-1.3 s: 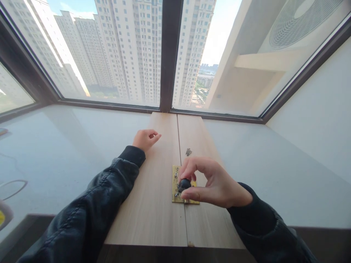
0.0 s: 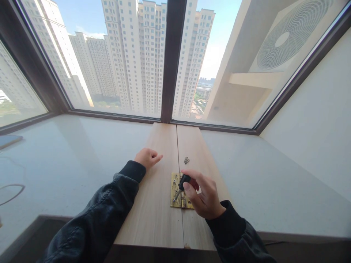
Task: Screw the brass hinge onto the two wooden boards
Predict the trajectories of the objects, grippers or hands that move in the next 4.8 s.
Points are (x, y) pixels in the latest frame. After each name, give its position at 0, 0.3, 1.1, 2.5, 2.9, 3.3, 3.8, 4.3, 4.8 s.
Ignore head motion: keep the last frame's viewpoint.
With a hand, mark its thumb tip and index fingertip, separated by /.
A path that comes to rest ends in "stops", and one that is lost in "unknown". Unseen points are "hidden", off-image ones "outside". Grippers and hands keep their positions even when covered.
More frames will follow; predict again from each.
left hand: (162, 155)/(150, 160) (162, 155)/(149, 159) (162, 155)/(150, 160) (163, 152)/(156, 162) stops
right hand: (180, 188)/(179, 174) (183, 186)/(183, 175) (187, 182)/(187, 178) (190, 182)/(186, 180) (187, 183)/(182, 179) (188, 182)/(183, 178) (186, 186)/(179, 181) (187, 187)/(181, 183) (186, 183)/(178, 181)

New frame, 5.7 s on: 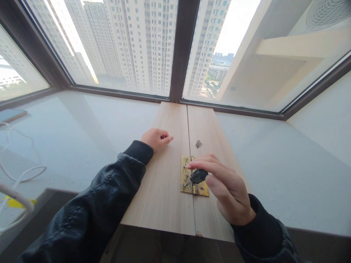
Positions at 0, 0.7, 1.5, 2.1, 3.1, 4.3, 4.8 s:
right hand: (206, 174)/(189, 167) (197, 180)/(197, 168) (200, 174)/(196, 164) (196, 179)/(199, 166) (195, 181)/(202, 172) (197, 178)/(197, 168) (200, 177)/(194, 165)

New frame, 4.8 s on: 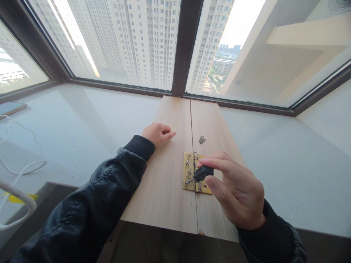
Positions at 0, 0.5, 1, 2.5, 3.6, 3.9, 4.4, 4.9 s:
right hand: (204, 175)/(199, 162) (200, 186)/(205, 173) (201, 182)/(196, 168) (202, 179)/(208, 171) (206, 182)/(194, 170) (205, 183)/(203, 169) (206, 179)/(194, 163) (199, 177)/(209, 171)

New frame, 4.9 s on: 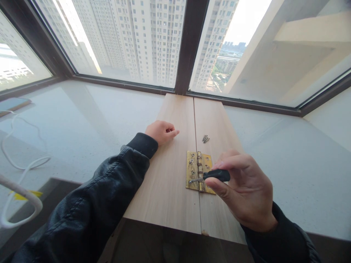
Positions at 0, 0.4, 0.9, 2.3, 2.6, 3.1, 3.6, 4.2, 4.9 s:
right hand: (204, 177)/(216, 171) (214, 179)/(201, 161) (204, 179)/(208, 168) (211, 182)/(209, 174) (203, 182)/(207, 171) (211, 181)/(206, 169) (210, 181)/(201, 164) (204, 181)/(206, 167) (205, 183)/(206, 171)

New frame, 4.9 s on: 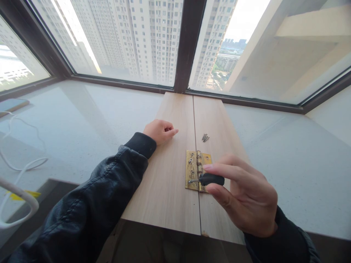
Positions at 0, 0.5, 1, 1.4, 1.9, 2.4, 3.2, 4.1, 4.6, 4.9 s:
right hand: (204, 183)/(204, 171) (205, 184)/(209, 172) (212, 183)/(199, 165) (202, 182)/(213, 173) (212, 180)/(201, 169) (204, 188)/(205, 175) (203, 189)/(204, 176) (207, 178)/(204, 166) (207, 187)/(201, 173) (210, 181)/(206, 168)

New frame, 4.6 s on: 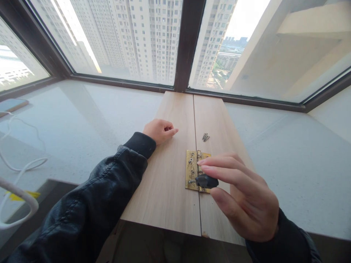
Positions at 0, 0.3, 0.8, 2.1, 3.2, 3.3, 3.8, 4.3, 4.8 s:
right hand: (207, 188)/(201, 174) (211, 182)/(207, 169) (210, 182)/(202, 171) (208, 186)/(208, 181) (205, 180)/(214, 173) (206, 183)/(212, 173) (207, 179)/(208, 170) stops

